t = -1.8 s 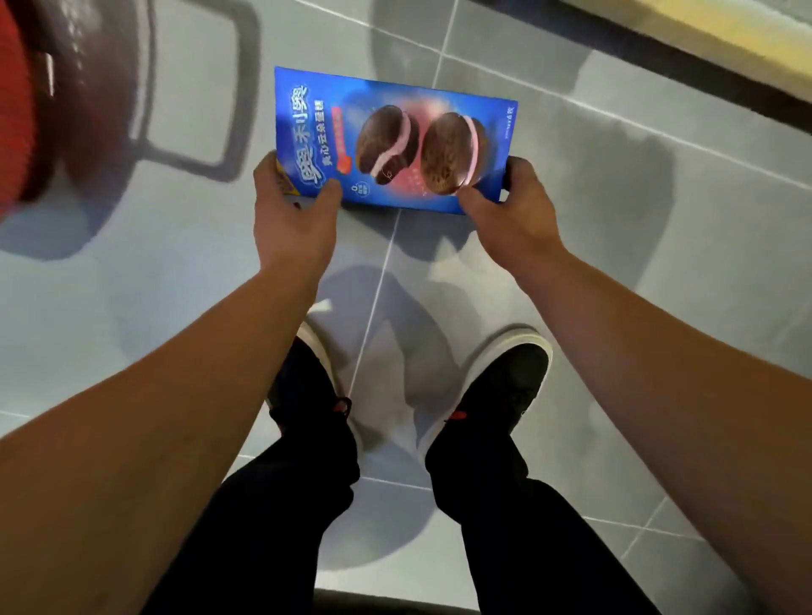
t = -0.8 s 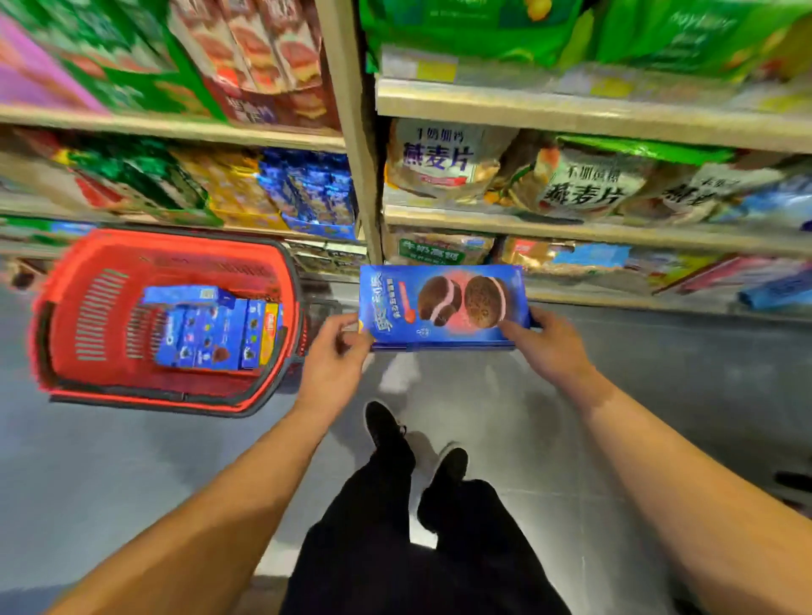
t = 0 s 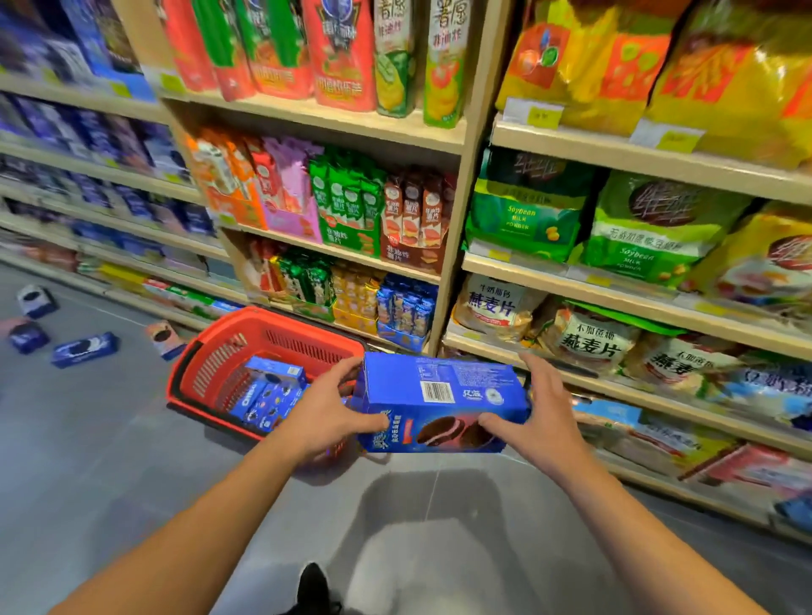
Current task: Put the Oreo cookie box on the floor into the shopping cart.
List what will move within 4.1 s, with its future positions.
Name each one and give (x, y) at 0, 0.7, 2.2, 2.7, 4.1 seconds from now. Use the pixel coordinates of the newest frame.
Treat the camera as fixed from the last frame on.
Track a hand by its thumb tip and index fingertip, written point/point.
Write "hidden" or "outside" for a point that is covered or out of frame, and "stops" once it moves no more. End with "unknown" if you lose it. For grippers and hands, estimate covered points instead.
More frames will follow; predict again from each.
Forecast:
blue Oreo strawberry cake box: (441, 402) (198, 343) (226, 352) (255, 374) (240, 363)
left hand: (386, 422)/(376, 360) (170, 371)/(165, 295) (209, 362)/(220, 347) (245, 381)/(248, 359) (13, 308)/(23, 279)
right hand: (476, 416)/(517, 354) (218, 377)/(261, 309) (225, 376)/(260, 359) (264, 395)/(282, 373) (41, 321)/(91, 289)

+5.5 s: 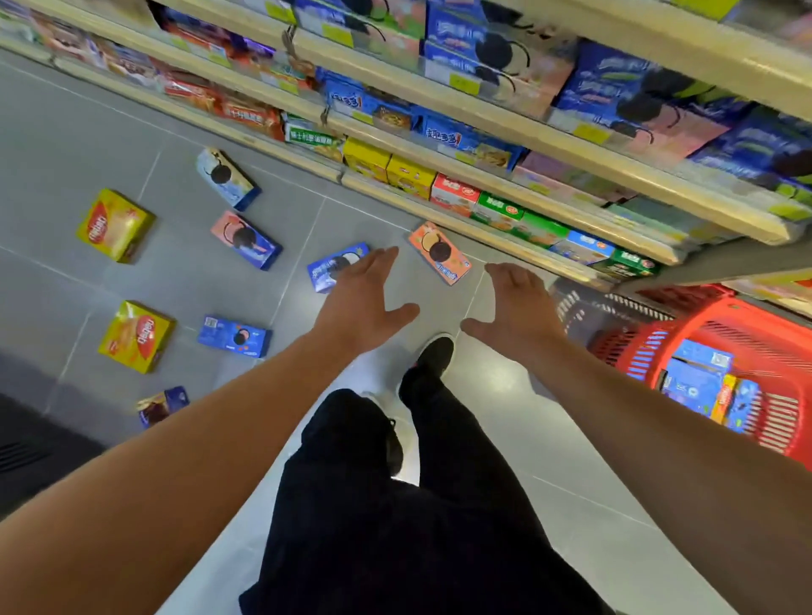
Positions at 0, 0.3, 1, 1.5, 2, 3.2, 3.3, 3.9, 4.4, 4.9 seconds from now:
peach-orange and blue Oreo box: (439, 252) (439, 252) (439, 252) (436, 267) (432, 299) outside outside outside outside outside
left hand: (415, 303)/(392, 243) (394, 273)/(382, 228) (413, 270)/(420, 237) (424, 277)/(438, 244) (420, 318)/(424, 275) outside/(609, 605) outside outside outside outside
right hand: (461, 318)/(490, 263) (439, 282)/(470, 246) (429, 276)/(454, 257) (436, 290)/(457, 268) (439, 325)/(465, 290) outside outside outside outside outside

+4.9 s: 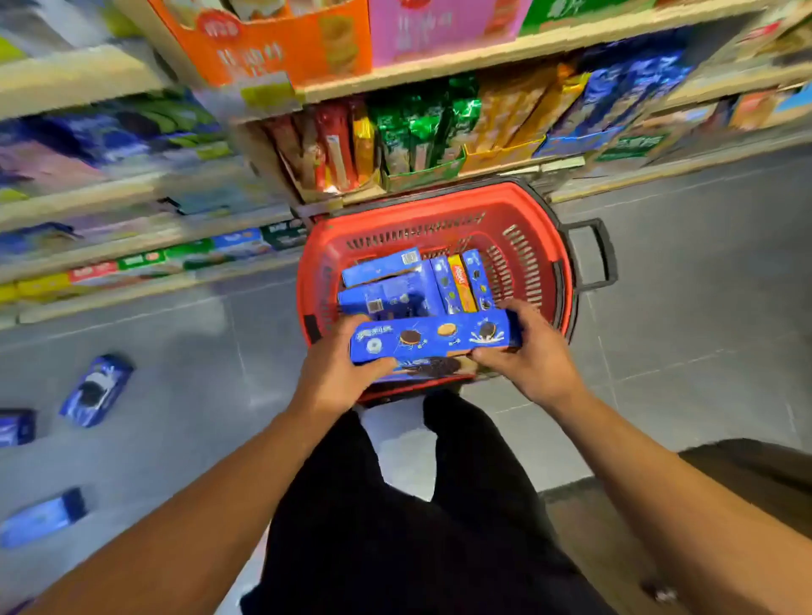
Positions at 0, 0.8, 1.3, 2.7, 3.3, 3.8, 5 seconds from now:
peach-orange and blue Oreo box: (431, 345) (390, 323) stops
left hand: (393, 366)/(374, 325) (377, 340)/(357, 325) (371, 330)/(351, 309) outside outside outside (100, 419)/(72, 401)
right hand: (475, 360)/(491, 314) (413, 330)/(422, 306) (395, 332)/(411, 300) outside/(140, 515) outside outside (121, 393)/(97, 369)

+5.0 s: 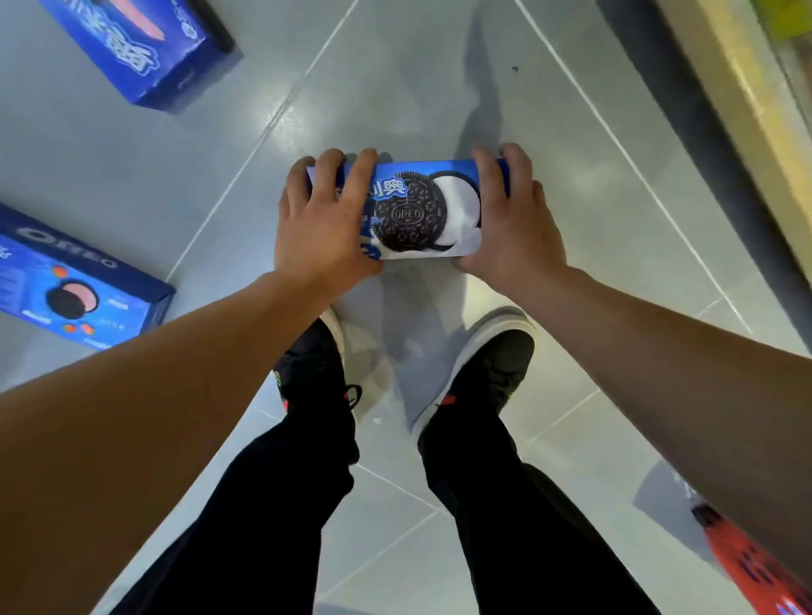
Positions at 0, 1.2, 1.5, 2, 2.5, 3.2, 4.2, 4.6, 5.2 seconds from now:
blue original Oreo box: (409, 209) hidden hidden hidden hidden outside outside outside outside

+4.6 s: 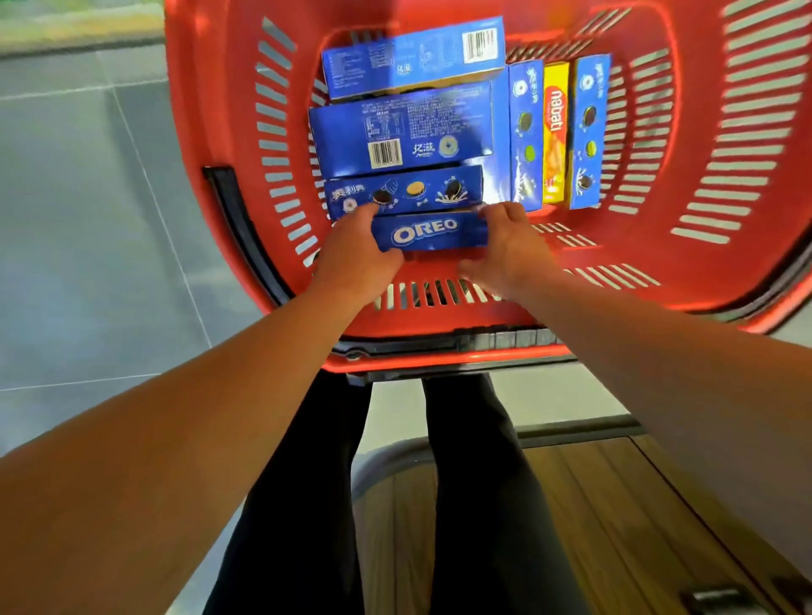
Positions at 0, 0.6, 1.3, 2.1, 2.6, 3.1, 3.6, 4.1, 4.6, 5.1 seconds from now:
pink, purple and blue Oreo box: hidden hidden (97, 555) (97, 555) (97, 555) (97, 555) (97, 555) (113, 559) outside outside
left hand: (395, 249)/(384, 210) outside outside outside outside outside (110, 604)/(108, 611) (120, 569)/(99, 587) outside outside
right hand: (462, 265)/(480, 211) outside/(281, 601) outside outside outside outside (92, 581)/(69, 575) (112, 548)/(89, 557) outside outside

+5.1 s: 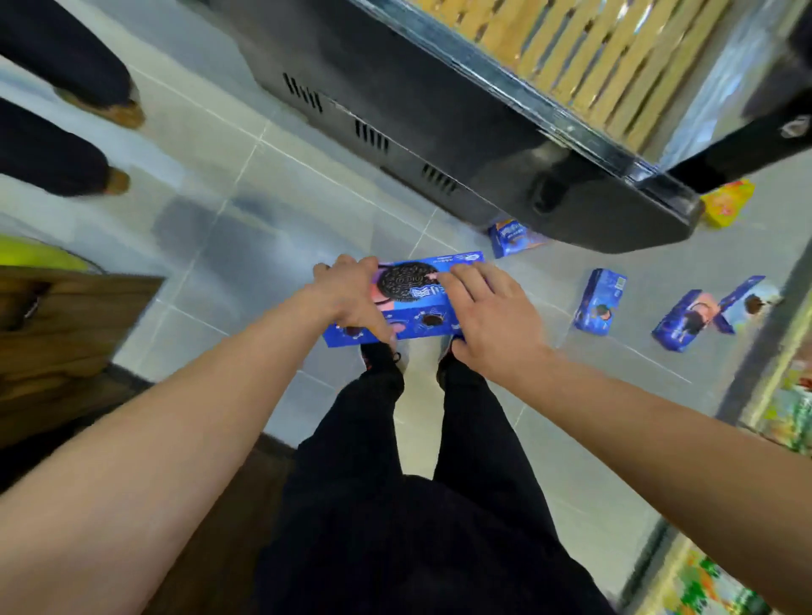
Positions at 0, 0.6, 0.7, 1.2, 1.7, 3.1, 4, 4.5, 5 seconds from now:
pink, purple and blue Oreo box: (406, 299) (593, 526) (649, 614) outside outside outside outside outside outside
left hand: (397, 340)/(377, 274) (597, 531)/(570, 483) outside/(650, 550) outside outside outside outside outside outside
right hand: (461, 337)/(449, 279) (627, 600)/(668, 565) outside outside outside outside outside outside outside

